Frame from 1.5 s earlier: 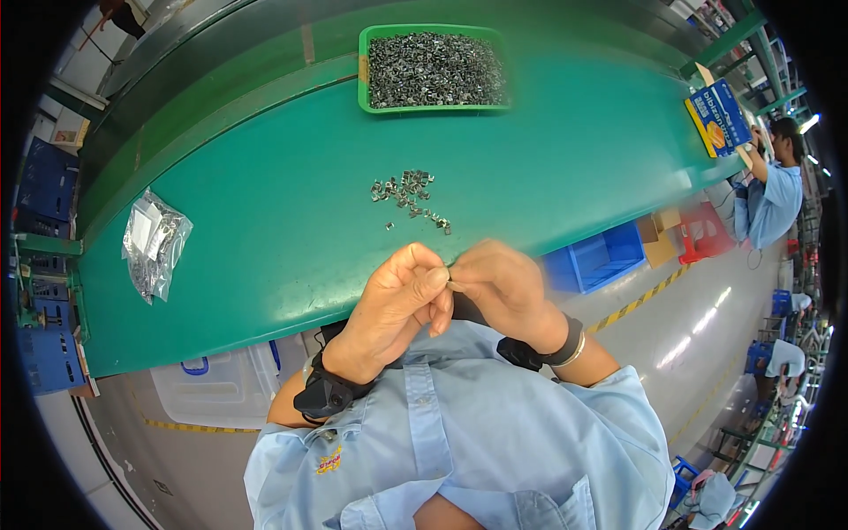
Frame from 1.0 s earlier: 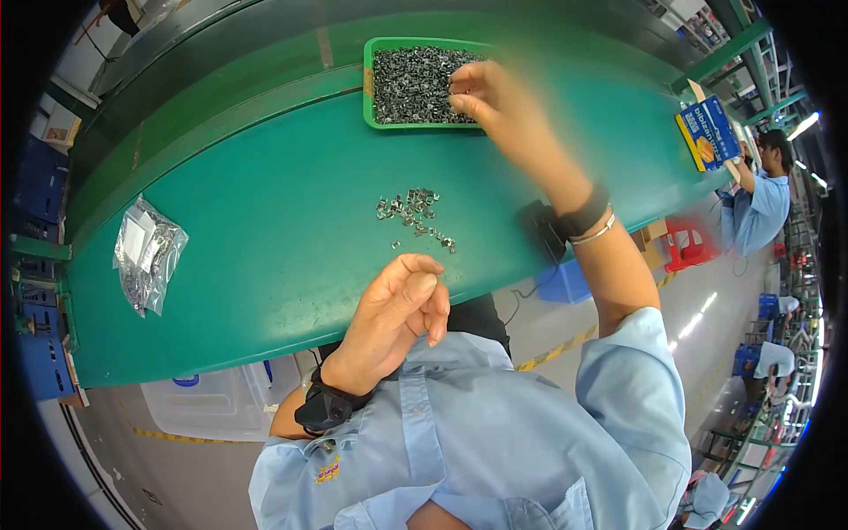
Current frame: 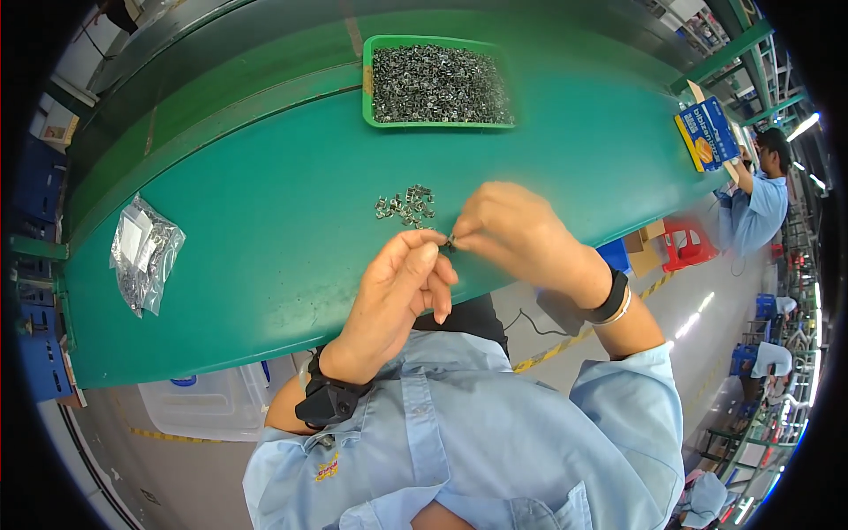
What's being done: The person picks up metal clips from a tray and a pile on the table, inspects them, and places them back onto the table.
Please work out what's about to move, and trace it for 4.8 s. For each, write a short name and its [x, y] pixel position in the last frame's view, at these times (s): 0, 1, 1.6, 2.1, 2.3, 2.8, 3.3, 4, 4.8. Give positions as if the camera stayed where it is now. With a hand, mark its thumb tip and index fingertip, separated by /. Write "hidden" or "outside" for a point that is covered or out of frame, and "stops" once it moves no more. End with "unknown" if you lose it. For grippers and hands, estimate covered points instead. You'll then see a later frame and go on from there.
small metal clip: [449, 244] [441, 259] [445, 272] [448, 279] [452, 289] [458, 287] [455, 300] hidden hidden
left hand: [426, 246]/[442, 244] [424, 257]/[440, 259] [431, 267]/[443, 273] [432, 270]/[441, 273] [436, 276]/[444, 282] [438, 279]/[446, 286] [439, 293]/[446, 297] [412, 271]/[432, 267] [425, 273]/[441, 267]
right hand: [467, 241]/[467, 230] [450, 269]/[449, 252] [451, 277]/[454, 264] [453, 285]/[456, 272] [455, 295]/[460, 283] [462, 294]/[468, 286] [458, 306]/[465, 299] [467, 100]/[471, 101] [464, 262]/[469, 247]

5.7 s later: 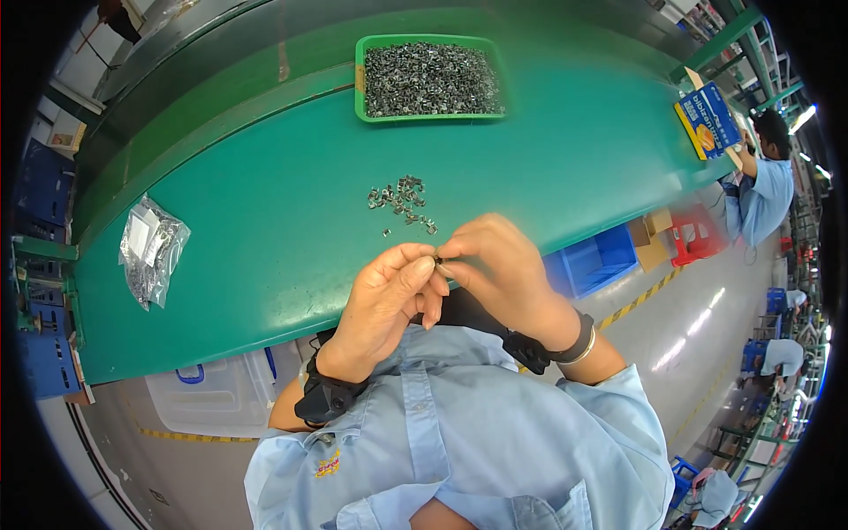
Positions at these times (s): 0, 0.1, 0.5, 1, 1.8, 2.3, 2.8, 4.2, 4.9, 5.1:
small metal clip: [437, 260] [438, 260] [436, 267] [440, 266] [450, 279] [446, 283] [445, 282] hidden hidden hidden
left hand: [421, 259]/[434, 260] [426, 260]/[438, 259] [419, 263]/[435, 263] [423, 266]/[439, 265] [435, 272]/[440, 277] [425, 269]/[440, 276] [431, 276]/[436, 281] [416, 261]/[434, 250] [418, 263]/[435, 252] [423, 265]/[440, 254]
right hand: [445, 269]/[449, 251] [449, 268]/[450, 251] [446, 274]/[448, 260] [450, 273]/[452, 260] [452, 287]/[456, 274] [455, 287]/[458, 280] [450, 288]/[456, 279] [468, 104]/[468, 103] [468, 244]/[473, 231] [460, 258]/[463, 229]

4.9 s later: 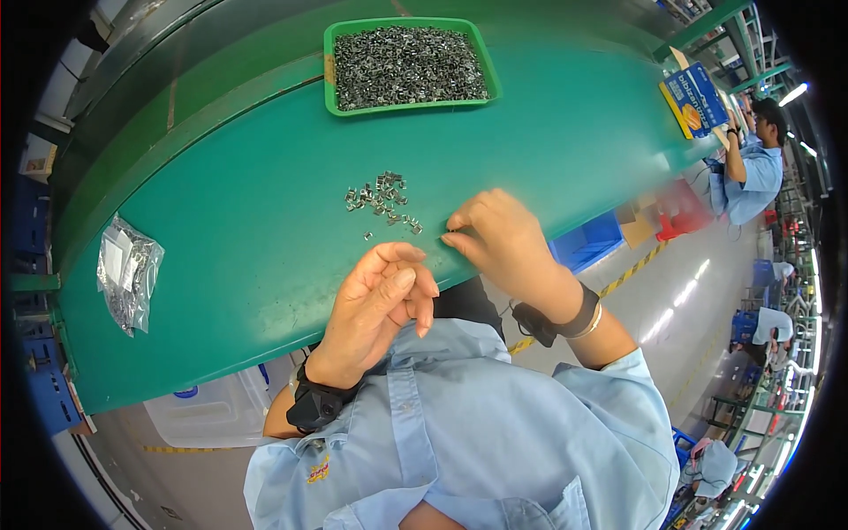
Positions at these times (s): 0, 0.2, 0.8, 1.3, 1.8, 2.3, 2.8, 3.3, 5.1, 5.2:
small metal clip: [447, 232] [446, 245] [442, 282] [440, 282] [437, 285] [445, 286] [436, 293] stops
left hand: [402, 268]/[419, 255] [408, 270]/[425, 256] [422, 271]/[435, 275] [421, 272]/[437, 275] [418, 271]/[428, 279] [425, 271]/[428, 282] [410, 272]/[430, 276] [422, 271]/[426, 281] [420, 277]/[431, 292] [420, 277]/[431, 292]
right hand: [453, 240]/[458, 227] [447, 257]/[448, 228] [443, 284]/[422, 252] [448, 280]/[451, 268] [444, 282]/[445, 267] [447, 282]/[448, 272] [440, 288]/[448, 279] [441, 283]/[446, 274] [447, 287]/[451, 280] [447, 287]/[451, 280]

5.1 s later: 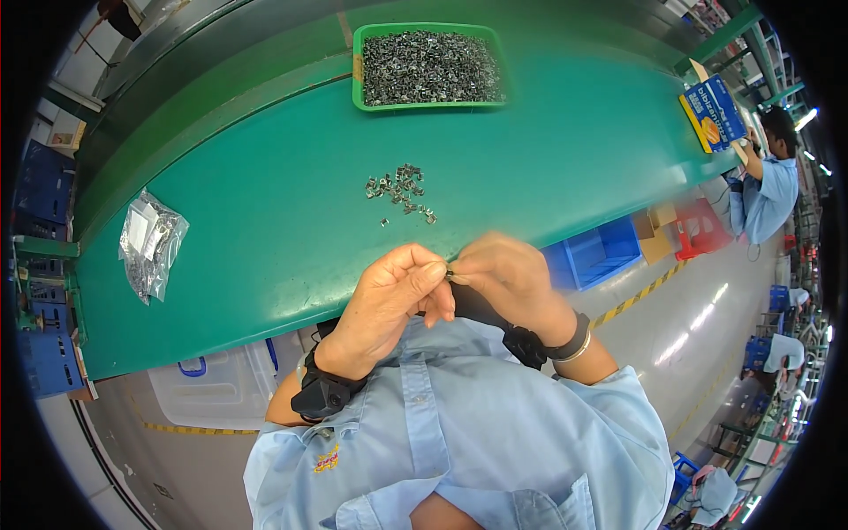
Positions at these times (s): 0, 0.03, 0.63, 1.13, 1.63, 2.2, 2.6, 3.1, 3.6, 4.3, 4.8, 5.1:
small metal clip: hidden hidden hidden hidden hidden [452, 176] [462, 175] [463, 187] [441, 231] [430, 259] [430, 265] [434, 266]
left hand: [432, 263]/[441, 279] [432, 262]/[442, 279] [432, 257]/[447, 265] [389, 248]/[410, 239] [388, 249]/[408, 240] [398, 251]/[417, 242] unknown
right hand: [458, 276]/[462, 269] [458, 276]/[462, 268] [458, 262]/[462, 252] [449, 89]/[441, 80] [468, 164]/[456, 159] [465, 177]/[463, 168] [474, 178]/[470, 171] [479, 187]/[474, 176] [459, 236]/[455, 220] [444, 272]/[445, 256] stops

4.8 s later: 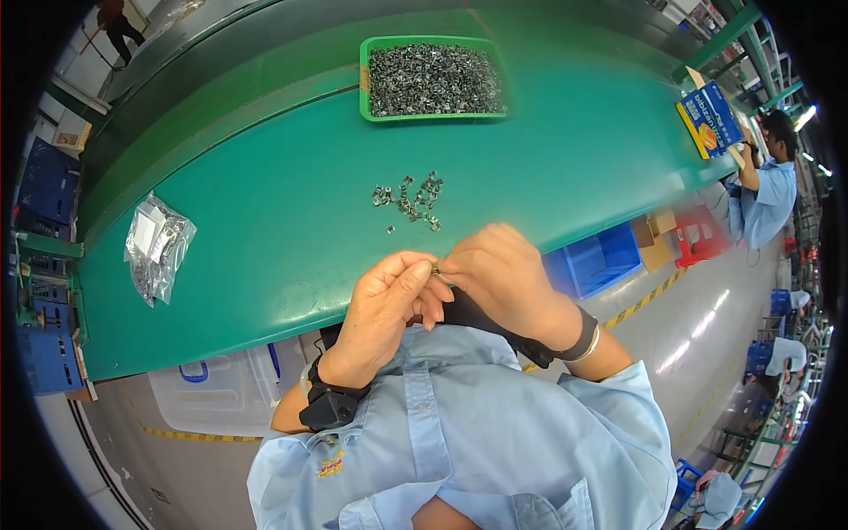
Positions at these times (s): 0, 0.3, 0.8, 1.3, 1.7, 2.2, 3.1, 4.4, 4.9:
small metal clip: [436, 270] [440, 272] [450, 277] [452, 281] [451, 281] hidden hidden hidden hidden
small metal clip: hidden hidden hidden hidden hidden hidden [440, 182] [486, 193] [459, 226]
left hand: [420, 264]/[441, 268] [426, 265]/[442, 270] [436, 272]/[444, 279] [433, 270]/[445, 278] [435, 273]/[447, 279] [417, 259]/[432, 257] [421, 265]/[435, 264] [421, 250]/[435, 244] [434, 243]/[448, 240]
right hand: [449, 279]/[451, 267] [452, 278]/[455, 267] [456, 287]/[460, 274] [460, 284]/[463, 275] [456, 287]/[460, 280] [485, 123]/[485, 119] [454, 187]/[452, 179] [496, 194]/[494, 186] [470, 232]/[466, 217]

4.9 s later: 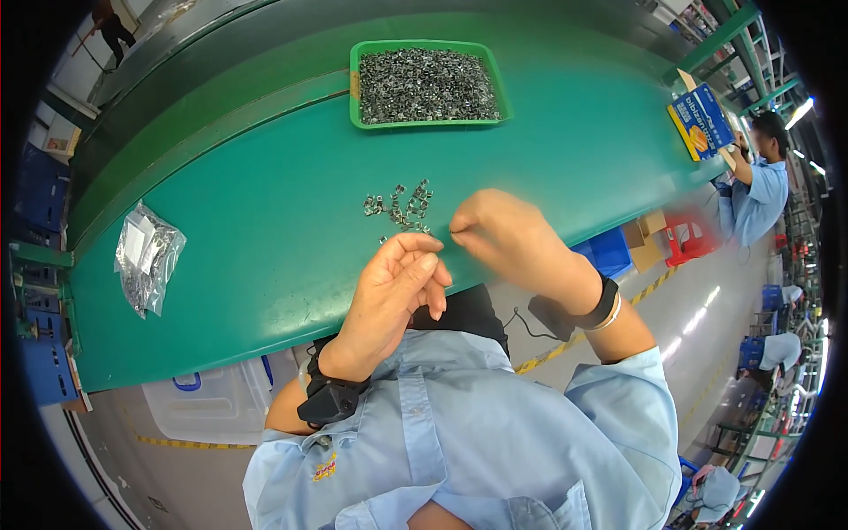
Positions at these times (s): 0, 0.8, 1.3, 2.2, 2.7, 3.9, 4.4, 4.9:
small metal clip: [450, 235] [434, 269] [434, 275] [439, 285] [438, 282] hidden hidden hidden
small metal clip: hidden hidden hidden hidden hidden [433, 228] [435, 278] [440, 282]
left hand: [426, 253]/[439, 249] [418, 267]/[436, 268] [418, 273]/[430, 276] [420, 275]/[431, 281] [422, 272]/[430, 280] [409, 248]/[433, 245] [422, 276]/[440, 274] [426, 280]/[438, 280]
right hand: [461, 240]/[457, 226] [444, 276]/[446, 263] [448, 281]/[446, 269] [447, 291]/[449, 281] [443, 287]/[446, 279] [445, 234]/[443, 218] [444, 283]/[446, 271] [450, 287]/[453, 274]

